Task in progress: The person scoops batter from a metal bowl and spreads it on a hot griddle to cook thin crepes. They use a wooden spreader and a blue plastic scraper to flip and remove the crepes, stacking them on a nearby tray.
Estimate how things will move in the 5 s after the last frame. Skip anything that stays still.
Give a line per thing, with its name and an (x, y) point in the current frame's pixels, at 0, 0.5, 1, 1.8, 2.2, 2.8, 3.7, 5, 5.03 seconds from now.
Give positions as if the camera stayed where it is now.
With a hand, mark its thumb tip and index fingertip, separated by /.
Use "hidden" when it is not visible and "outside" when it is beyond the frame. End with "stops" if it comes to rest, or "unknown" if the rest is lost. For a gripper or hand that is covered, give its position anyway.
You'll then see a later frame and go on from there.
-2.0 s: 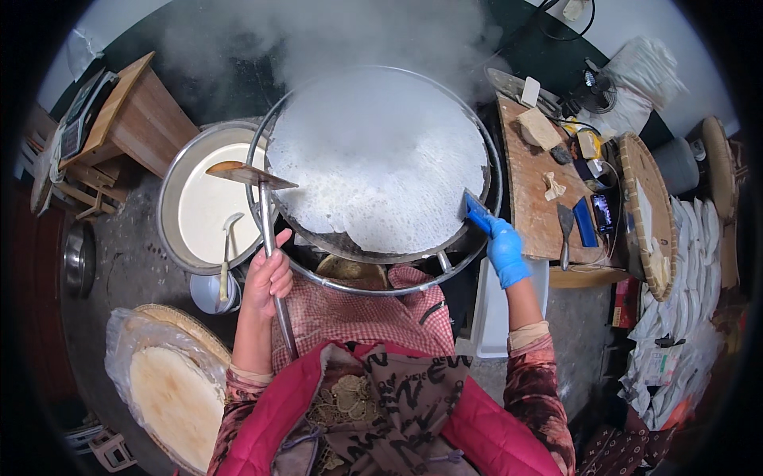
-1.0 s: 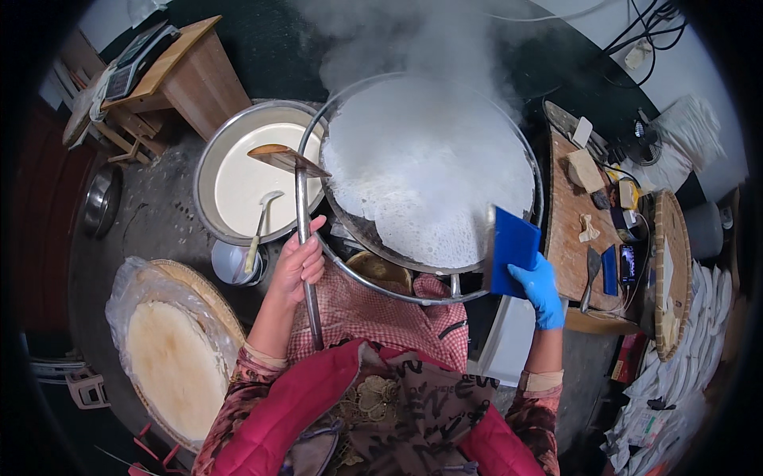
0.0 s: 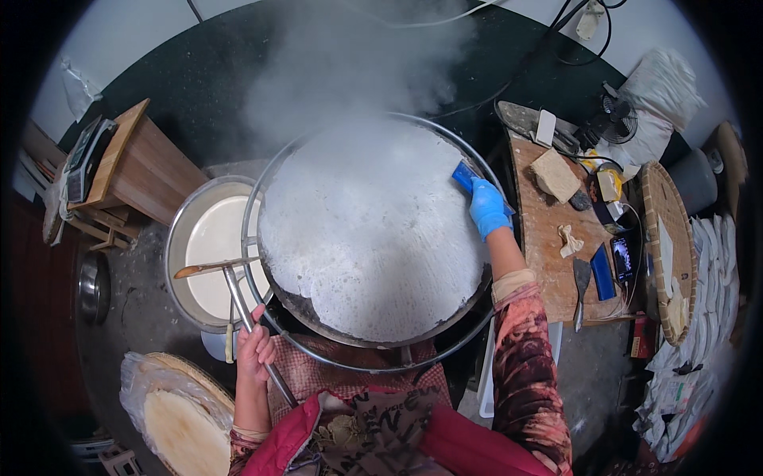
wooden spreader with metal handle: (238, 297) (242, 294) (241, 287) (222, 295) (219, 306) (220, 326) (395, 310) (524, 349) (522, 348)
large blue plastic scraper: (473, 187) (475, 190) (458, 170) (435, 169) (442, 239) (424, 237) (473, 278) (513, 371) (516, 371)
left hand: (256, 326)/(261, 307) (260, 324)/(264, 306) (257, 321)/(262, 303) (257, 327)/(260, 309) (256, 331)/(260, 312) (263, 343)/(267, 323) (384, 321)/(411, 329) (492, 356)/(490, 368) (492, 357)/(490, 368)
right hand: (476, 185)/(474, 184) (487, 204)/(478, 193) (458, 174)/(456, 175) (454, 185)/(440, 169) (447, 252)/(436, 234) (441, 255)/(430, 237) (468, 315)/(478, 287) (517, 372)/(528, 363) (518, 371)/(529, 363)

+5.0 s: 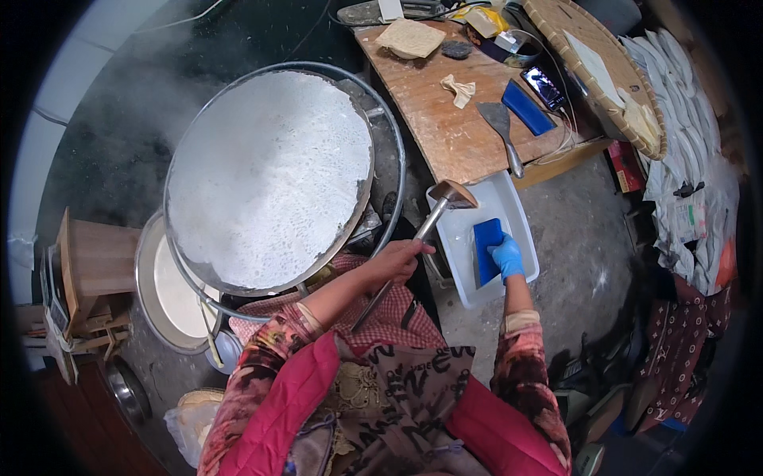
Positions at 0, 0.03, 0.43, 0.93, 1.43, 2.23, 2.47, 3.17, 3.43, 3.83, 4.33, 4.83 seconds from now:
wooden spreader with metal handle: (433, 218) (434, 219) (459, 256) (456, 252) (413, 275) hidden hidden hidden (425, 259) stops
large blue plastic scraper: (486, 250) (489, 249) (515, 265) (519, 248) (503, 206) (235, 171) (266, 153) (269, 209) (286, 251) (266, 307) (234, 293) (210, 272)
large thin crepe: (271, 178) (271, 178) (271, 178) (271, 178) (271, 178) (271, 178) (271, 178) (271, 178) (271, 178) (266, 176) (253, 185) (255, 181)
left hand: (419, 243)/(432, 256) (424, 244)/(434, 257) (453, 279)/(453, 271) (443, 278)/(452, 266) (396, 300)/(401, 281) (292, 378)/(287, 361) (291, 376)/(288, 359) (232, 303)/(229, 300) (218, 276)/(224, 274) (233, 285)/(239, 284) (252, 291)/(262, 289) (269, 296)/(278, 299)
right hand: (490, 249)/(499, 235) (491, 249)/(500, 236) (521, 272)/(528, 258) (526, 254)/(529, 246) (514, 208)/(514, 199) (233, 170)/(241, 159) (262, 155)/(274, 148) (280, 219)/(268, 211) (307, 260)/(283, 254) (292, 305)/(273, 301) (249, 294)/(243, 286) (221, 273)/(224, 268)

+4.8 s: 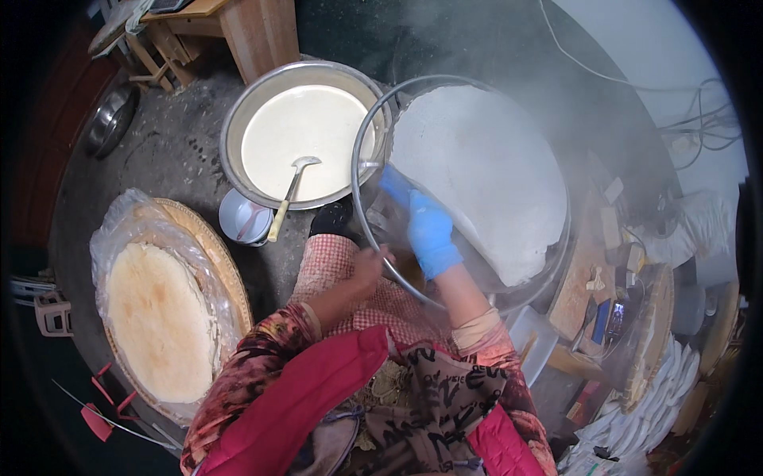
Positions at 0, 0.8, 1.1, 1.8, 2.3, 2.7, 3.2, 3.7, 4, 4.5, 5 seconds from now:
large blue plastic scraper: (399, 187) (398, 161) (399, 158) (404, 148) (430, 138) hidden hidden hidden (468, 267) (509, 326) (540, 277)
large thin crepe: (479, 181) (485, 173) (487, 174) (492, 172) (500, 170) (497, 173) (492, 177) (487, 182) (495, 191) (499, 219) (188, 223)
left hand: (387, 249)/(389, 258) (405, 275)/(406, 282) (373, 317)/(376, 291) (294, 334)/(293, 316) (303, 341)/(293, 317) (302, 346)/(296, 318) (298, 316)/(303, 300) (399, 213)/(415, 173) (418, 211)/(429, 207) (520, 192)/(522, 175) (105, 280)/(106, 260)
right hand: (413, 202)/(412, 199) (415, 178)/(411, 170) (415, 173)/(413, 172) (420, 163)/(419, 162) (444, 151)/(442, 153) unknown

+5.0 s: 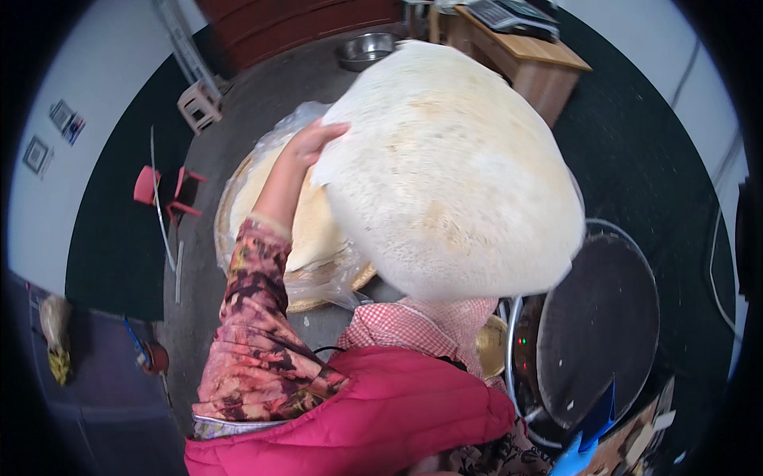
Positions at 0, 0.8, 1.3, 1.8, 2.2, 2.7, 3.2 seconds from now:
large blue plastic scraper: (598, 414) (589, 335) (581, 338) (570, 349) (549, 277) (650, 263) (581, 471)
large thin crepe: (451, 174) (304, 207) (302, 209) (293, 202) stops
left hand: (348, 130)/(356, 123) (285, 258)/(292, 259) (282, 265)/(287, 266) (270, 251)/(259, 255) (349, 218)/(330, 206) (409, 259)/(404, 237) (443, 253)/(444, 237)
right hand: (581, 431)/(606, 423) (580, 363)/(593, 357) (573, 360)/(586, 354) (563, 372)/(575, 361) (553, 300)/(557, 289) (651, 274)/(647, 276) outside

